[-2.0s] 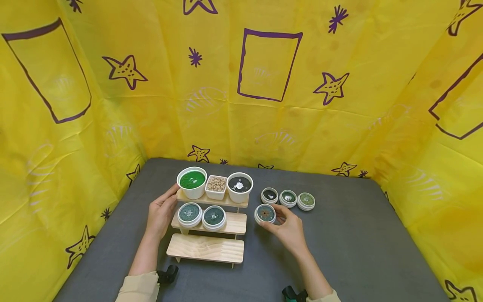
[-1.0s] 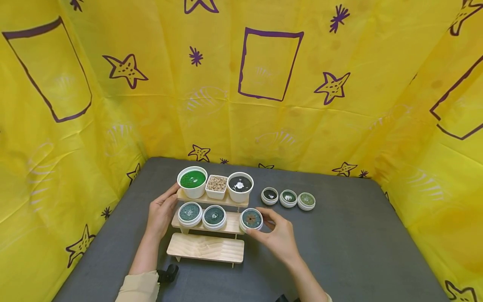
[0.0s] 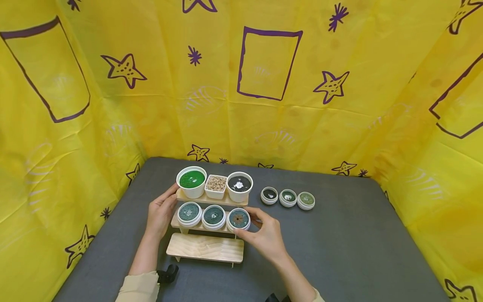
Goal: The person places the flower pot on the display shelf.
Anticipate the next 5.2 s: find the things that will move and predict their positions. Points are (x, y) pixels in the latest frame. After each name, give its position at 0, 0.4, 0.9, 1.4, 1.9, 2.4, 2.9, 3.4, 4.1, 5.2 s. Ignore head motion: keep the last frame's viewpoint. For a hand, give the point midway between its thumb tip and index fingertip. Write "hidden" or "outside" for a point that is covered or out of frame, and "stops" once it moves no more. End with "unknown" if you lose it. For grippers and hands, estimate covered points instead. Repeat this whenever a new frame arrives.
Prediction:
right hand: (234, 222) (234, 221) (234, 221) (234, 222) (236, 222) (248, 219) (269, 211) (290, 201) (310, 195) (307, 201)

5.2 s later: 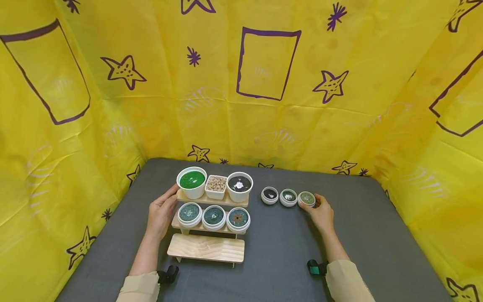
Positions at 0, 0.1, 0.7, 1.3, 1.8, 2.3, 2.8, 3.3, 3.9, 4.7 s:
small white pot with light green top: (306, 199) (306, 199) (306, 199) (307, 199) (307, 195) (299, 189) (287, 183) (272, 184) (243, 198) (209, 223)
right hand: (307, 200) (308, 200) (307, 201) (308, 200) (307, 196) (299, 190) (285, 184) (270, 185) (240, 201) (205, 226)

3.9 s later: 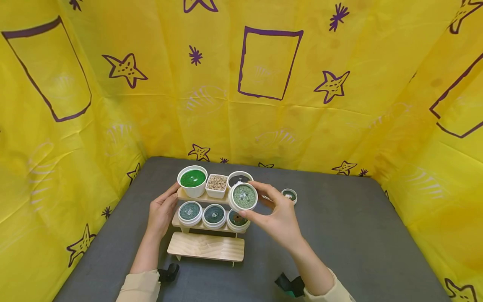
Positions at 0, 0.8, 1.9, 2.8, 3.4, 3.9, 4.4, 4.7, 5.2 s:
small white pot with light green top: (244, 197) (210, 222) (184, 251) (184, 243) stops
right hand: (241, 200) (206, 225) (179, 255) (178, 248) (178, 246) (180, 246) (192, 250) (201, 256) (225, 252)

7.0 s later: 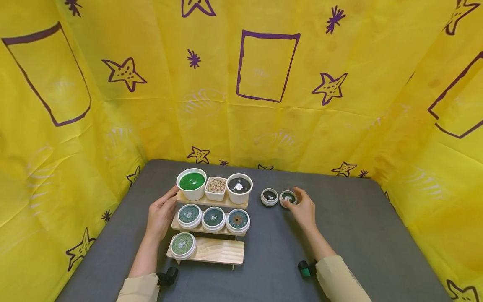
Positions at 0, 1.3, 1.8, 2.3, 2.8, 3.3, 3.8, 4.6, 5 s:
small white pot with dark green top: (288, 199) (286, 200) (285, 204) (276, 211) (266, 226) (256, 242) (244, 250) (217, 256) (212, 250)
right hand: (287, 195) (287, 200) (285, 205) (275, 213) (265, 228) (254, 245) (242, 254) (215, 258) (209, 253)

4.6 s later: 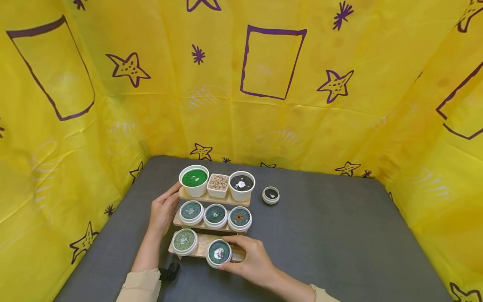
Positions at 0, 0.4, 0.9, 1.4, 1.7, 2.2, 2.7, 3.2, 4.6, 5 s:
small white pot with dark green top: (219, 253) (213, 247) stops
right hand: (216, 255) (210, 250) (208, 248) (208, 248) (209, 248) (218, 251) (230, 251) (248, 239) (273, 196) (273, 194)

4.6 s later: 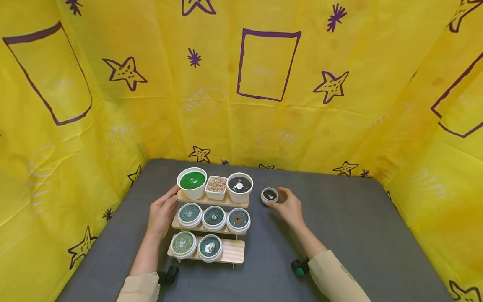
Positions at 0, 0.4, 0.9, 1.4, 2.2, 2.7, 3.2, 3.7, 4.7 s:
small white pot with black top: (269, 196) (269, 196) (269, 196) (269, 196) (269, 196) (270, 197) (267, 202) (262, 212) (257, 234)
right hand: (271, 197) (271, 195) (269, 195) (269, 196) (269, 197) (269, 199) (266, 203) (260, 214) (256, 236)

